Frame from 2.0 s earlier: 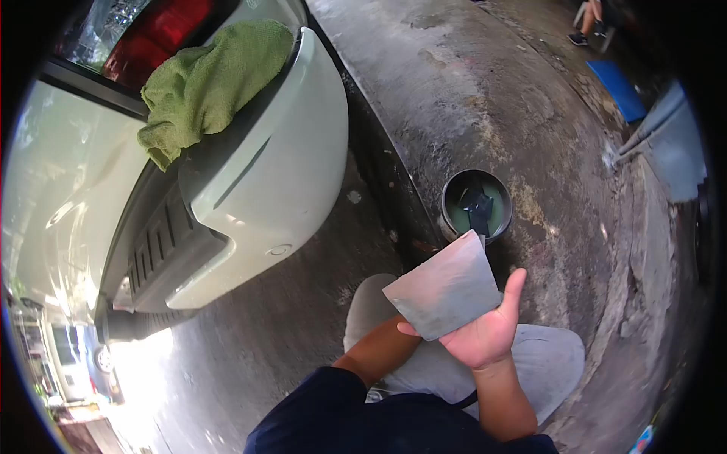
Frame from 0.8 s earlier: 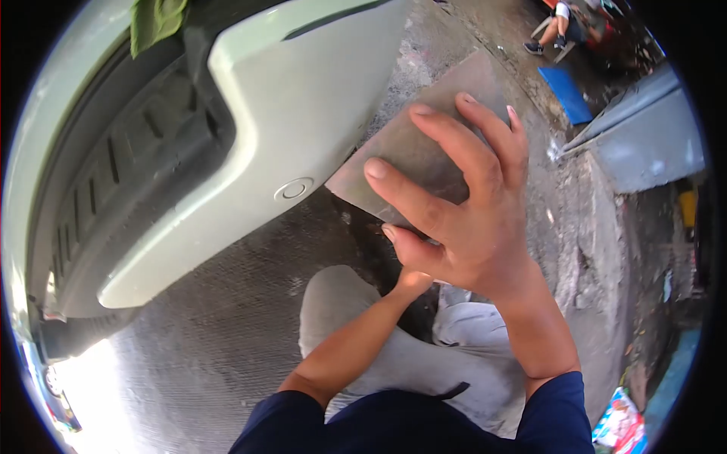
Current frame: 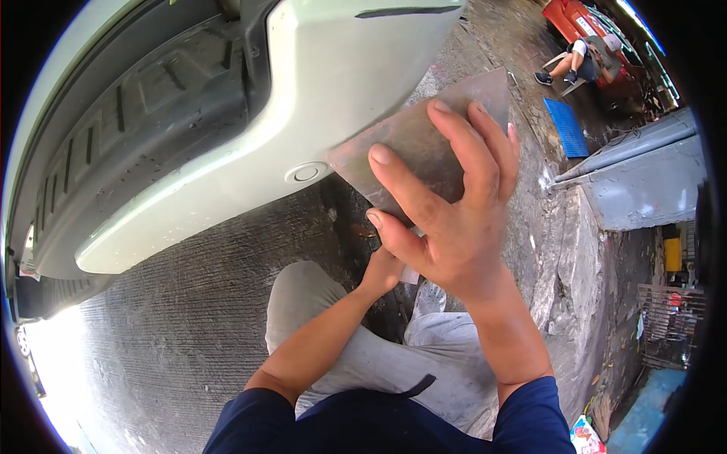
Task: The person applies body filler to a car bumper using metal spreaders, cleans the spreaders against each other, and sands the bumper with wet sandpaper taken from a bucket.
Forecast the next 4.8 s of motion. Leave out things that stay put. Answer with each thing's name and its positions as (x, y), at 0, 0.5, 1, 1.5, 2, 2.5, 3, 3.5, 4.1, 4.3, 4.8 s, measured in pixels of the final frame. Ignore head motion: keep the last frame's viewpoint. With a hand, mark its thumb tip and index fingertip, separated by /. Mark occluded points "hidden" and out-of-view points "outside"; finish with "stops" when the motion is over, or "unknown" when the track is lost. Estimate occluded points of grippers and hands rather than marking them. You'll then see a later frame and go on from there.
metal filler spreader: (420, 152) (420, 146) (420, 141) (440, 160) (435, 155) (431, 145) (426, 140) (458, 210) (449, 226) (447, 234) (468, 220)
metal filler spreader: (409, 274) (407, 266) (407, 264) (408, 268) (408, 272) (408, 265) (408, 263) (363, 207) (373, 206) (372, 206) (384, 213)
left hand: (406, 250)/(407, 240) (408, 253)/(403, 236) (407, 251)/(400, 232) (412, 257)/(414, 241) (411, 254)/(406, 238) (409, 255)/(403, 235) (409, 254)/(403, 236) (366, 216)/(356, 204) (376, 219)/(365, 203) (374, 217)/(362, 203) (380, 217)/(373, 205)
right hand: (384, 212)/(377, 162) (377, 206)/(378, 159) (374, 199)/(381, 150) (388, 209)/(396, 160) (383, 205)/(384, 164) (382, 199)/(384, 157) (388, 200)/(388, 156) (443, 249)/(445, 218) (433, 262)/(433, 235) (436, 266)/(434, 241) (518, 210)/(464, 187)

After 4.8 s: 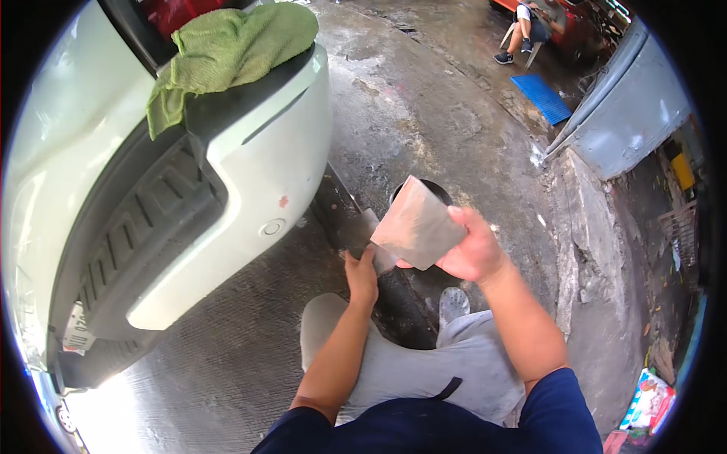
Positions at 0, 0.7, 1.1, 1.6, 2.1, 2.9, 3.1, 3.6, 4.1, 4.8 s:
metal filler spreader: (417, 225) (334, 222) (316, 222) (307, 216) (319, 227) (463, 266) (454, 278) (333, 209) (326, 204) (332, 207)
metal filler spreader: (373, 241) (389, 251) (384, 252) (383, 253) (379, 253) (398, 229) (393, 224) (393, 259) (384, 260) (384, 261)
left hand: (369, 245)/(362, 237) (380, 250)/(361, 245) (378, 252)/(369, 244) (379, 254)/(372, 244) (382, 255)/(373, 243) (401, 245)/(390, 227) (397, 241)/(385, 224) (391, 265)/(381, 254) (385, 267)/(376, 256) (385, 267)/(376, 255)
right hand: (457, 201)/(408, 199) (334, 241)/(332, 193) (312, 250)/(321, 191) (307, 254)/(316, 193) (314, 260)/(315, 211) (459, 296)/(445, 268) (454, 302)/(439, 274) (339, 251)/(341, 198) (308, 241)/(316, 195) (305, 244)/(310, 203)

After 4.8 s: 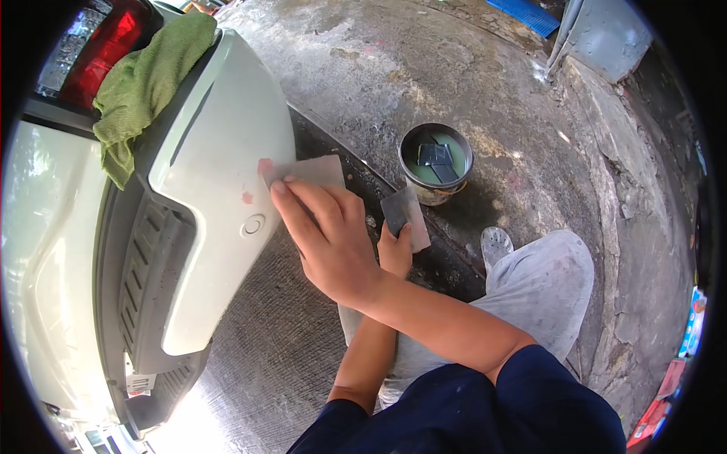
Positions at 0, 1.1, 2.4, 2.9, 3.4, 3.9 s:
metal filler spreader: (304, 184) (300, 177) (294, 170) (292, 165) (298, 167) (310, 160)
right hand: (292, 231)/(275, 189) (297, 220)/(281, 183) (280, 227)/(252, 191) (280, 226)/(251, 193) (288, 232)/(256, 201) (308, 222)/(276, 198)

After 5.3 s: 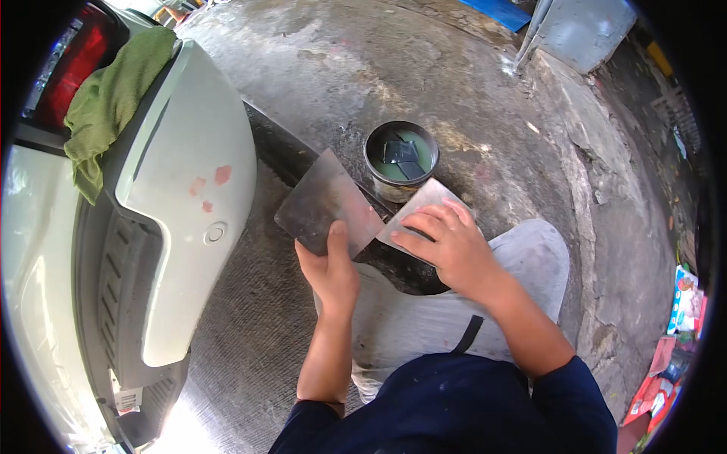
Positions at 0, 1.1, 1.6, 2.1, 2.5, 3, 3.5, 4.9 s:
metal filler spreader: (423, 218) (261, 193) (270, 183) (270, 166) (255, 159) (392, 167) hidden (378, 164)
metal filler spreader: (329, 209) (365, 219) (368, 219) (375, 210) (370, 200) (375, 236) (387, 231) (403, 226)
left hand: (335, 222)/(318, 209) (368, 223)/(356, 214) (370, 223)/(359, 215) (378, 232)/(365, 218) (381, 231)/(369, 215) (370, 245)/(365, 222) (388, 231)/(388, 222) (389, 244)/(394, 210)
right hand: (428, 247)/(399, 232) (253, 233)/(233, 197) (252, 232)/(234, 194) (269, 203)/(251, 173) (263, 205)/(237, 189) (410, 165)/(399, 152) (262, 167)/(215, 99) (448, 143)/(412, 133)

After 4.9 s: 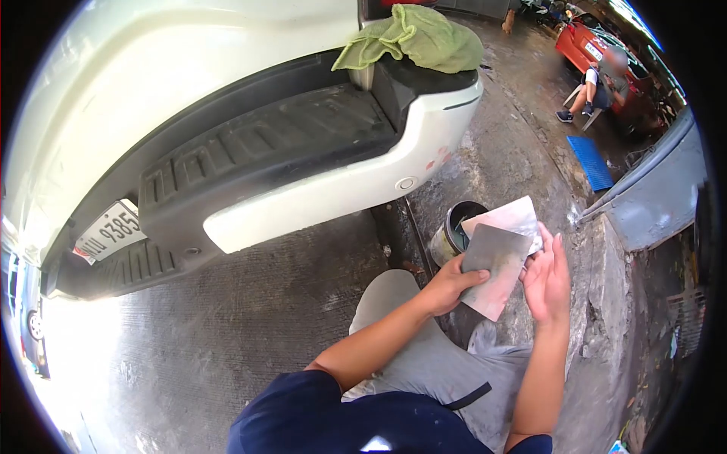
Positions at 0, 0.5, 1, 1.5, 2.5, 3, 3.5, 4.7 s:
metal filler spreader: (505, 224) (558, 254) (551, 262) (553, 284) (604, 271) (630, 268) (609, 279) (609, 276)
metal filler spreader: (495, 269) (504, 244) (520, 265) (539, 251) (608, 274) (611, 265) (600, 241) (599, 234)
left hand: (486, 273)/(491, 258) (508, 247)/(505, 240) (523, 266)/(513, 258) (546, 262)/(532, 253) (613, 274)/(603, 267) (616, 258)/(605, 248) (605, 234)/(590, 226) (599, 214)/(596, 221)
right hand: (556, 234)/(534, 220) (560, 270)/(561, 252) (551, 277)/(545, 262) (553, 298)/(553, 290) (611, 262)/(608, 252) (630, 265)/(640, 256) (608, 278)/(621, 262) (618, 273)/(614, 265)

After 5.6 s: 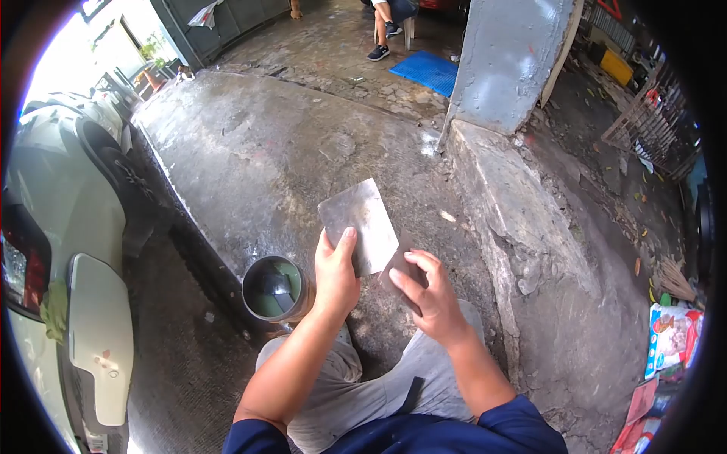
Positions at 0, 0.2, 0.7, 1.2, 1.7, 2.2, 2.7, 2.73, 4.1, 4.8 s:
metal filler spreader: (403, 276) (417, 271) (423, 251) (415, 246) (377, 228) (374, 221) (368, 233) (370, 234) stops
metal filler spreader: (358, 227) (362, 227) (376, 253) (355, 242) (393, 233) (432, 223) (441, 223) (424, 231) (391, 242) (386, 247)
left hand: (352, 227)/(350, 217) (349, 228)/(347, 215) (370, 246)/(353, 230) (352, 238)/(333, 211) (388, 249)/(391, 244) (380, 251)/(382, 245) (381, 254)/(381, 237) (384, 256)/(384, 238) (374, 265)/(383, 224) (383, 257)/(384, 223)
right hand: (406, 295)/(392, 273) (420, 282)/(409, 261) (434, 247)/(440, 234) (436, 252)/(431, 242) (407, 243)/(395, 238) (417, 248)/(406, 235) (446, 244)/(448, 225) (428, 252)/(426, 230) (392, 251)/(390, 231) (389, 260)/(386, 243)

